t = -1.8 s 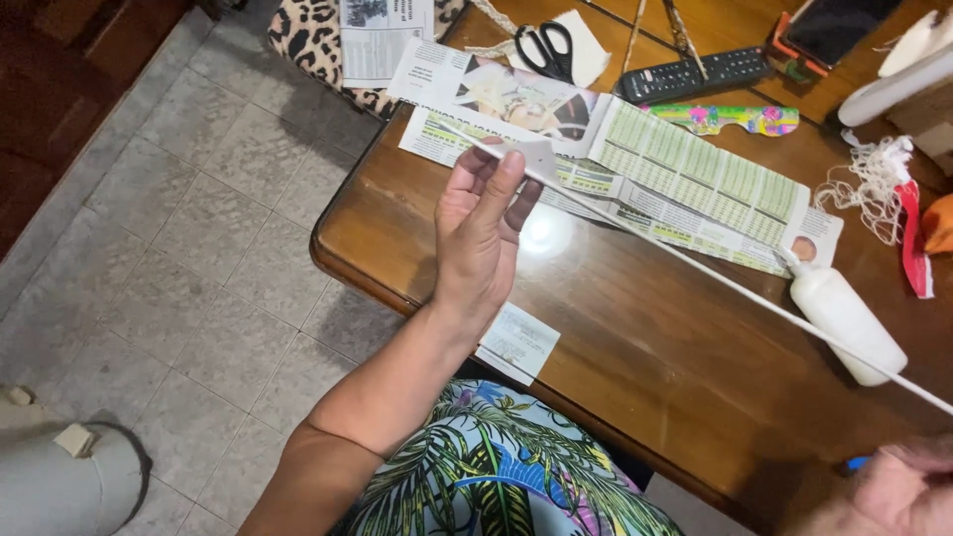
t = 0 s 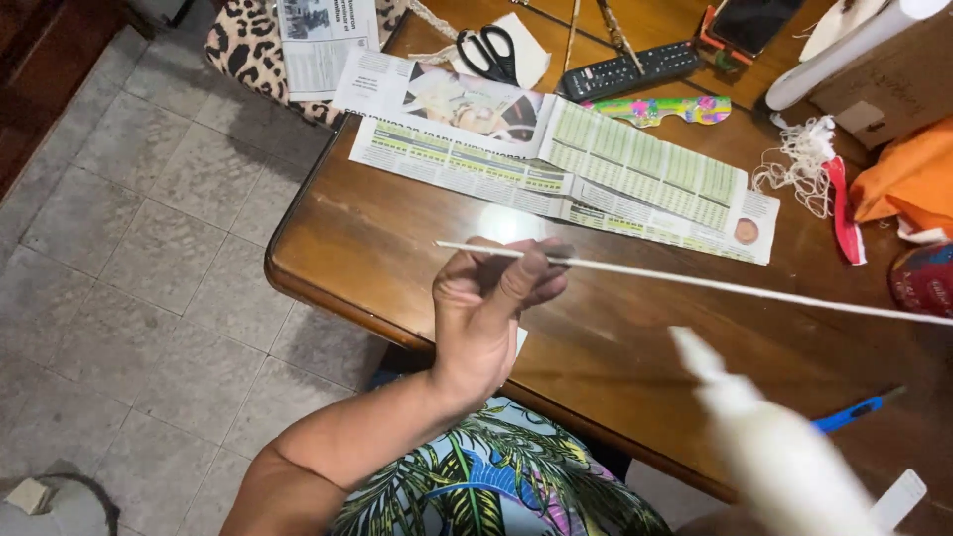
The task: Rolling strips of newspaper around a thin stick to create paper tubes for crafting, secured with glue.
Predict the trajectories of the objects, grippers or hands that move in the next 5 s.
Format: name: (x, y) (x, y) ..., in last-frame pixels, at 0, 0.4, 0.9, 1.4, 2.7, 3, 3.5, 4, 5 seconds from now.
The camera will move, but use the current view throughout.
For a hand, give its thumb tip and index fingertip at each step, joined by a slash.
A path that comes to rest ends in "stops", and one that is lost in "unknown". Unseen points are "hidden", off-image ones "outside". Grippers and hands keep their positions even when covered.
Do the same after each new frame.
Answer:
rolled white paper tube: (700, 281) (720, 321) (723, 319) (732, 320) (715, 282) (710, 316) (707, 323) (705, 334) (702, 317)
white glue bottle: (782, 462) (697, 426) (698, 422) (717, 420) (825, 425) (749, 359) (737, 338) stops
left hand: (536, 260)/(535, 251) (564, 294)/(558, 278) (569, 293)/(568, 274) (569, 294)/(567, 276) (516, 238)/(513, 233) (516, 236)/(512, 227) (526, 247)/(522, 239) (532, 248)/(526, 244) (535, 248)/(521, 229)
right hand: (826, 479)/(860, 532) (769, 496)/(767, 457) (785, 472)/(761, 450) (790, 457)/(768, 486) (850, 468)/(849, 421) (781, 392)/(808, 384) (922, 437)/(952, 429) (918, 448)/(907, 430) (851, 402)/(892, 379)

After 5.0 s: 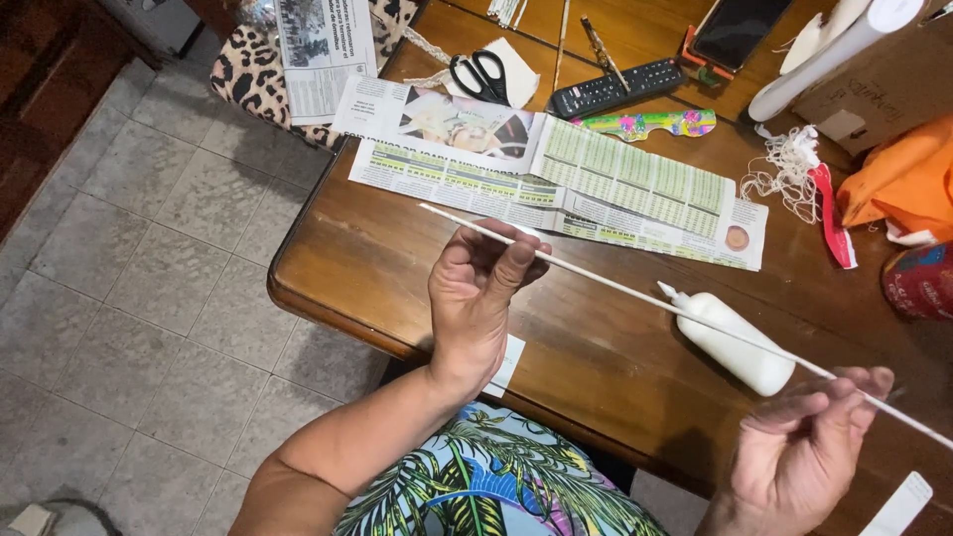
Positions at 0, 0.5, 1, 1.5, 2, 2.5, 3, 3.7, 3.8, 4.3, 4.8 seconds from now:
rolled white paper tube: (692, 317) (692, 331) (697, 327) (704, 348) (699, 326) (700, 330) (667, 320) (568, 253) (523, 239) (440, 206) (479, 227)
thin wooden skewer: hidden hidden hidden hidden hidden hidden hidden (846, 416) (822, 408) (838, 310) (771, 268)
left hand: (526, 253)/(512, 236) (534, 266)/(519, 252) (538, 263)/(520, 250) (544, 268)/(527, 254) (529, 257)/(515, 243) (510, 247)/(508, 238) (560, 279)/(565, 241) (482, 225)/(485, 213) (453, 212)/(456, 199) (405, 198)/(409, 191) (459, 219)/(463, 219)
right hand: (845, 399)/(884, 375) (867, 396)/(842, 392) (871, 400)/(904, 383) (888, 400)/(864, 397) (921, 424)/(914, 404) (915, 416)/(888, 415) (820, 388)/(823, 383) (913, 436)/(908, 417) (932, 453)/(927, 439) (879, 429)/(862, 435) (725, 375)/(710, 353)

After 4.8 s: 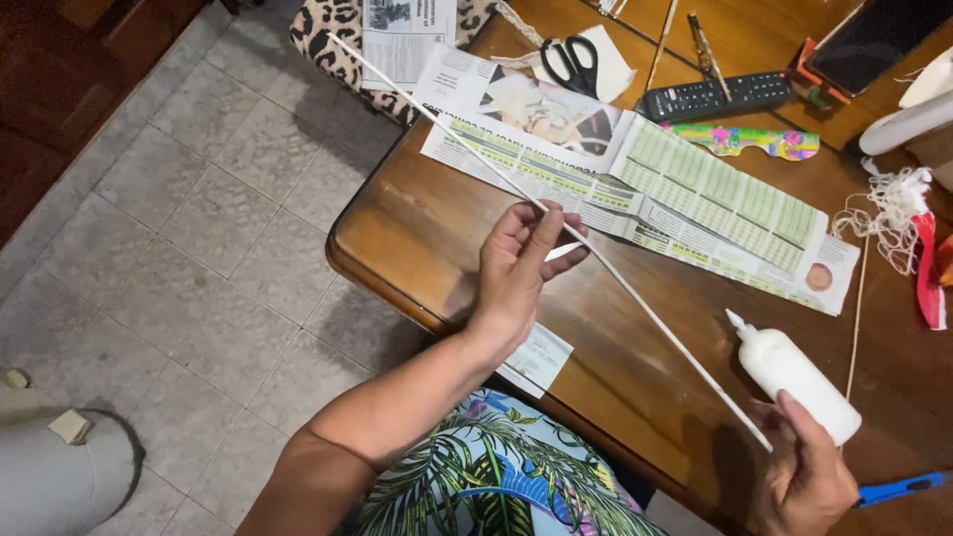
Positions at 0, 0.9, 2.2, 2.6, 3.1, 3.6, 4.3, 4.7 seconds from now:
rolled white paper tube: (566, 226) outside outside outside outside stops
left hand: (554, 216)/(557, 217) (630, 182)/(636, 173) (594, 128)/(605, 144) (594, 126)/(605, 144) (595, 127)/(606, 145) (595, 127)/(604, 146) (595, 124)/(604, 144) (600, 147)/(603, 167)
right hand: (799, 424)/(786, 398) (671, 164)/(683, 152) outside outside outside outside outside (802, 85)/(763, 134)

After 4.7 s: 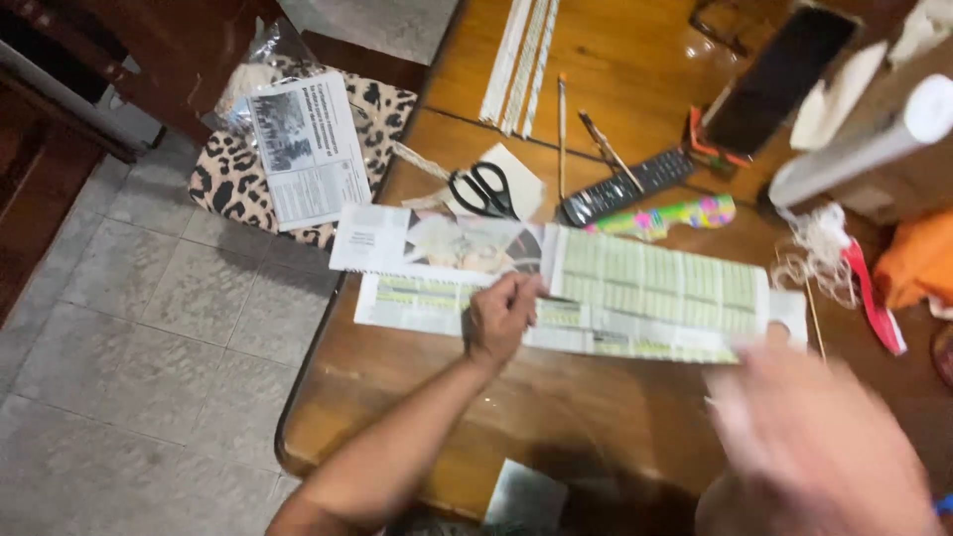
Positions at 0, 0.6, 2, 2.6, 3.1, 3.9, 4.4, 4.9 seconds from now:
white glue bottle: (773, 438) (773, 438) outside (924, 458) stops
thin wooden skewer: (816, 320) (816, 320) (816, 320) (821, 319) (805, 389) outside (800, 532) (781, 502)
newspaper strip with photos: (548, 262) (548, 262) (482, 407) (486, 410) (493, 411) (501, 457) (475, 398) (474, 416)
left hand: (532, 281)/(540, 296) (570, 350)/(574, 347) (535, 505)/(526, 473) (594, 515)/(597, 489) (586, 508)/(587, 492) (521, 475)/(514, 470) (488, 395)/(478, 365) (403, 344)/(386, 323)

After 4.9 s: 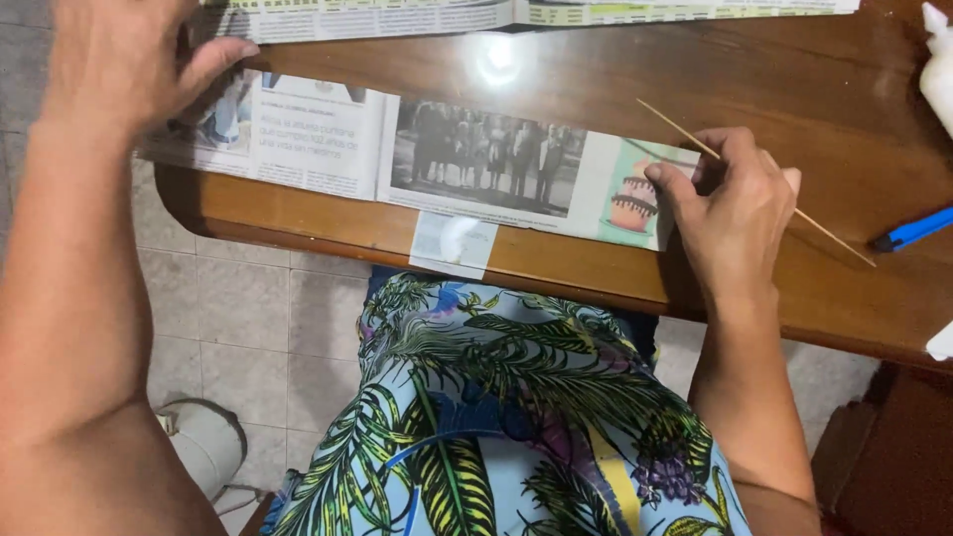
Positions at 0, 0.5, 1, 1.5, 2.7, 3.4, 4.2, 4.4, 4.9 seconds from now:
thin wooden skewer: (756, 183) (757, 169) (698, 212) (645, 236) (626, 234) (637, 238) (624, 233) (628, 242) (629, 251)
newspaper strip with photos: (384, 146) (382, 148) (381, 152) (383, 166) (384, 159) stops
left hand: (249, 48)/(197, 6) (557, 251)/(556, 234) (578, 254)/(578, 240) (567, 254)/(576, 233) (568, 236)/(578, 231) (560, 241)/(568, 227) (556, 247)/(570, 232) (545, 252)/(571, 235) (539, 239)/(573, 237)
right hand: (649, 166)/(701, 144) (729, 159)/(750, 144) (603, 238)/(597, 222) (629, 291)/(654, 237) (632, 282)/(645, 242) (647, 245)/(648, 226) (647, 239)/(650, 234) (655, 247)/(658, 243) (651, 251)/(656, 245)

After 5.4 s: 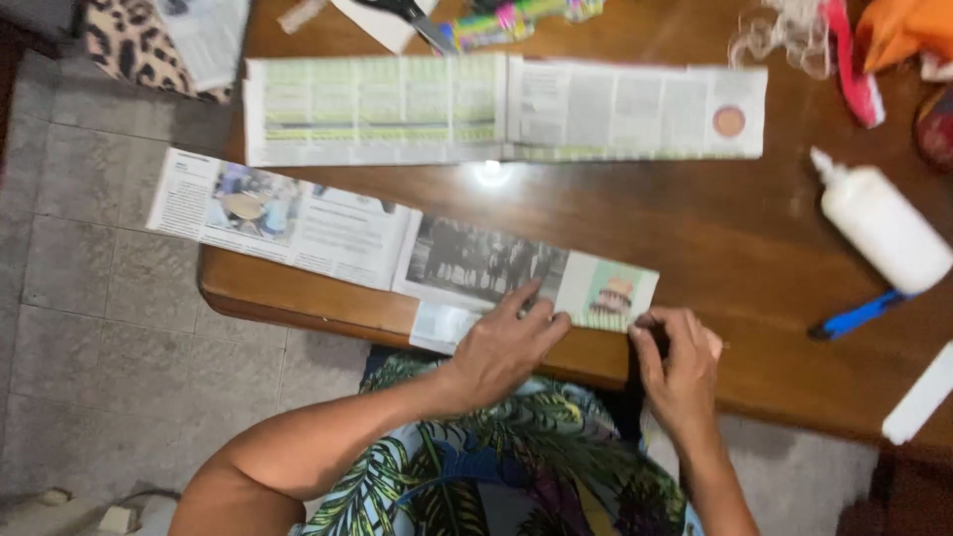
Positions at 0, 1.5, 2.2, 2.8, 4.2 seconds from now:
thin wooden skewer: (603, 329) (636, 329) (671, 345) (586, 336) (583, 327)
left hand: (538, 319)/(555, 319) (551, 321)/(551, 312) (546, 334)/(562, 331) (531, 328)/(556, 327) (512, 317)/(518, 312)
right hand: (634, 327)/(638, 321) (670, 335)/(671, 332) (582, 333)/(586, 326) (589, 336)/(600, 328) (597, 321)/(621, 329)

